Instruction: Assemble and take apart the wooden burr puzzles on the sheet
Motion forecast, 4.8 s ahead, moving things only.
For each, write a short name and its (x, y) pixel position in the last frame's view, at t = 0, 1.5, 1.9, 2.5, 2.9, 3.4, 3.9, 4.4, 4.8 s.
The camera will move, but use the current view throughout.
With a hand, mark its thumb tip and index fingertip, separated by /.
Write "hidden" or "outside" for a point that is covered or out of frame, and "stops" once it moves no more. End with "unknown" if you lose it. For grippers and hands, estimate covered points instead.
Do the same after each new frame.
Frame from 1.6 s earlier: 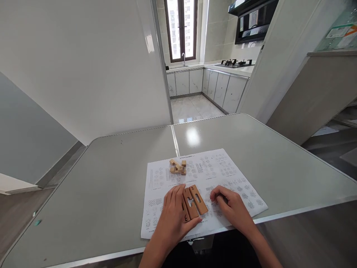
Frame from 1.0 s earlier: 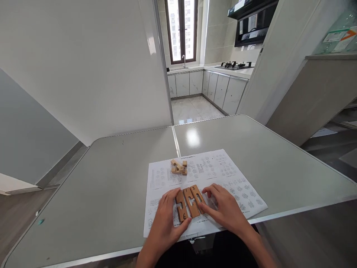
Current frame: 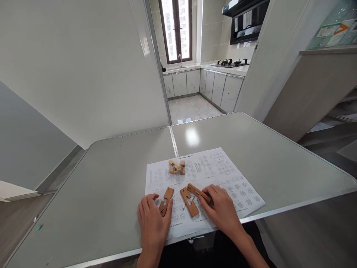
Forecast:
notched wooden puzzle slat: (166, 201) (190, 204) stops
slotted wooden puzzle slat: (199, 194) (198, 192) (197, 192) (197, 192) (196, 193) (195, 195) stops
left hand: (169, 199)/(159, 197) (192, 206)/(196, 211) (192, 206)/(195, 209) (190, 206)/(193, 206) (190, 207)/(193, 205) (191, 206)/(193, 206) (190, 206)/(192, 207) (190, 206)/(193, 209) (190, 206)/(195, 205)
right hand: (201, 196)/(203, 198) (204, 198)/(195, 188) (203, 201)/(194, 187) (203, 203)/(195, 186) (203, 204)/(195, 186) (203, 204)/(192, 189) (202, 206)/(192, 189) (202, 207)/(191, 191) (202, 207)/(190, 191)

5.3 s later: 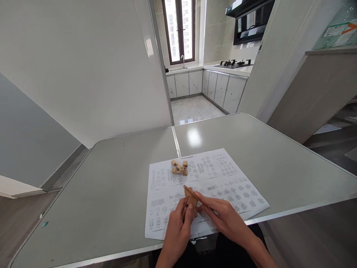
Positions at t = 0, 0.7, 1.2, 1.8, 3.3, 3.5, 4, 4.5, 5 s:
notched wooden puzzle slat: (191, 204) (190, 202) (190, 202) (191, 203) (187, 199) (175, 197) (177, 197) (179, 197) (181, 198)
slotted wooden puzzle slat: (188, 194) (188, 194) (188, 194) (188, 194) (188, 194) (188, 194) (188, 203) (198, 202) (210, 189)
slotted wooden puzzle slat: (195, 196) (191, 197) (192, 195) (192, 197) (188, 196) (174, 192) (178, 192) (179, 192) (182, 194)
left hand: (194, 205)/(197, 209) (193, 204)/(197, 207) (195, 205)/(198, 211) (194, 206)/(197, 215) (190, 204)/(193, 207) (179, 199)/(182, 205) (182, 199)/(185, 201) (183, 200)/(187, 203) (186, 201)/(188, 203)
right hand: (205, 208)/(194, 190) (204, 210)/(192, 193) (205, 207)/(194, 190) (206, 206)/(193, 195) (204, 207)/(198, 187) (200, 213)/(195, 187) (191, 217)/(189, 184) (196, 211)/(198, 187) (206, 196)/(206, 181)

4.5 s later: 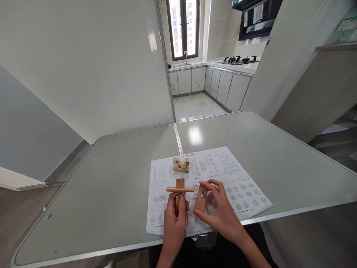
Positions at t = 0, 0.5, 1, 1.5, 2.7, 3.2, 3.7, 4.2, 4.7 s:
notched wooden puzzle slat: (180, 194) (182, 194) (185, 196) (194, 203) (205, 227) stops
slotted wooden puzzle slat: (201, 199) (214, 186) (211, 189) (211, 190) (207, 210) (206, 212) stops
slotted wooden puzzle slat: (180, 189) (183, 191) (187, 192) (196, 201) (207, 237) stops
left hand: (184, 197)/(187, 200) (187, 198)/(188, 200) (189, 199)/(190, 200) (197, 204)/(198, 209) (201, 216)/(197, 235) (200, 221)/(198, 235) (200, 221)/(197, 236) (200, 221)/(196, 234) (200, 220)/(195, 233)
right hand: (197, 208)/(199, 184) (207, 193)/(208, 179) (212, 190)/(209, 177) (213, 187)/(207, 186) (207, 199)/(205, 212) (206, 201)/(205, 211) (206, 201)/(204, 209) stops

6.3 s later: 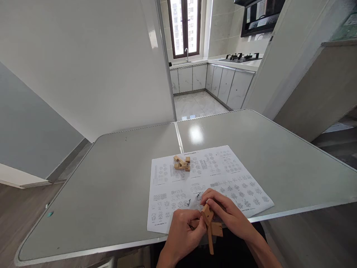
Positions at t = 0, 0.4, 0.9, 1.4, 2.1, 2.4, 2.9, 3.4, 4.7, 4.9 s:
notched wooden puzzle slat: (208, 226) (208, 226) (206, 226) (205, 225) (205, 234) (196, 227) (193, 228) (195, 234) (194, 211) (191, 212)
slotted wooden puzzle slat: (209, 212) (209, 212) (208, 212) (207, 210) (206, 216) (198, 214) (195, 217) (195, 223) (203, 207) (200, 207)
slotted wooden puzzle slat: (210, 237) (210, 237) (208, 237) (206, 236) (205, 243) (194, 235) (187, 230) (186, 234) (197, 215) (194, 213)
left hand: (202, 219)/(197, 233) (202, 218)/(200, 234) (204, 213)/(202, 230) (201, 212)/(204, 227) (202, 221)/(201, 235) (195, 209)/(190, 218) (182, 199)/(184, 215) (183, 201)/(185, 216) (190, 216)/(189, 191) (187, 216)/(187, 192)
right hand: (207, 199)/(202, 207) (207, 198)/(202, 207) (208, 199)/(202, 207) (206, 199)/(202, 213) (200, 202)/(203, 213) (196, 199)/(198, 207) (193, 199)/(194, 207) (193, 204)/(195, 213) (205, 202)/(197, 204) (202, 203)/(195, 209)

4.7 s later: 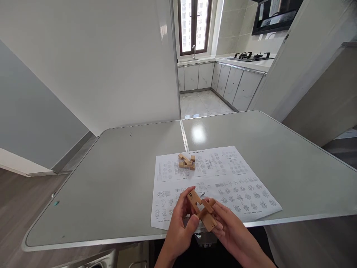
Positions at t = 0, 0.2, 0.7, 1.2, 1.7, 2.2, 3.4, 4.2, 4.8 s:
notched wooden puzzle slat: (200, 209) (197, 210) (198, 210) (197, 217) (191, 213) (200, 209) (200, 210) (193, 225) (190, 222)
slotted wooden puzzle slat: (209, 205) (206, 205) (206, 207) (206, 211) (211, 196) (219, 193) (216, 195) (205, 214) (192, 216)
slotted wooden puzzle slat: (203, 214) (200, 211) (199, 213) (192, 222) (191, 215) (200, 212) (200, 213) (191, 224) (190, 219)
left hand: (197, 214)/(195, 189) (193, 213)/(192, 190) (190, 208)/(193, 190) (187, 199)/(195, 202) (179, 195)/(188, 200) (188, 197)/(194, 201) (188, 195)/(194, 201) (187, 200)/(194, 209) (184, 196)/(190, 206)
right hand: (212, 201)/(202, 202) (209, 202)/(200, 207) (209, 202)/(200, 203) (211, 201)/(202, 202) (219, 194)/(211, 192) (227, 199)/(223, 195) (225, 202)/(220, 200) (212, 216)/(212, 214) (201, 219)/(198, 223)

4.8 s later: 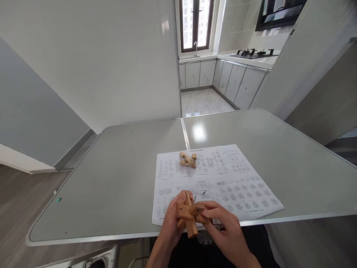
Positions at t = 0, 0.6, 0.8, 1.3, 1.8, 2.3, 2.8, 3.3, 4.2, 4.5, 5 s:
notched wooden puzzle slat: (191, 220) (194, 214) (194, 217) (195, 204) (193, 195) (193, 205) (196, 214) (197, 212) (196, 214) (194, 216) (221, 177)
slotted wooden puzzle slat: (193, 214) (197, 223) (196, 226) (192, 209) (195, 200) (198, 208) (201, 212) (202, 211) (201, 214) (199, 216) (218, 180)
slotted wooden puzzle slat: (191, 217) (199, 221) (199, 223) (196, 220) (194, 206) (194, 213) (197, 219) (196, 217) (194, 216) (193, 221) (219, 184)
left hand: (185, 194)/(190, 204) (188, 196)/(198, 203) (187, 195)/(200, 201) (177, 188)/(195, 188) (187, 188)/(195, 185) (185, 201)/(193, 196) (185, 210)/(193, 200) (185, 206)/(193, 201) (182, 199)/(188, 195) (179, 200)/(185, 199) (186, 201)/(187, 192)
right hand: (202, 217)/(198, 221) (205, 224)/(200, 224) (204, 225)/(199, 226) (206, 210)/(199, 208) (206, 197)/(198, 194) (209, 214)/(197, 199) (206, 210)/(199, 208) (205, 208)/(199, 210) (203, 211)/(197, 214) (201, 214)/(194, 214) (230, 180)/(224, 180)

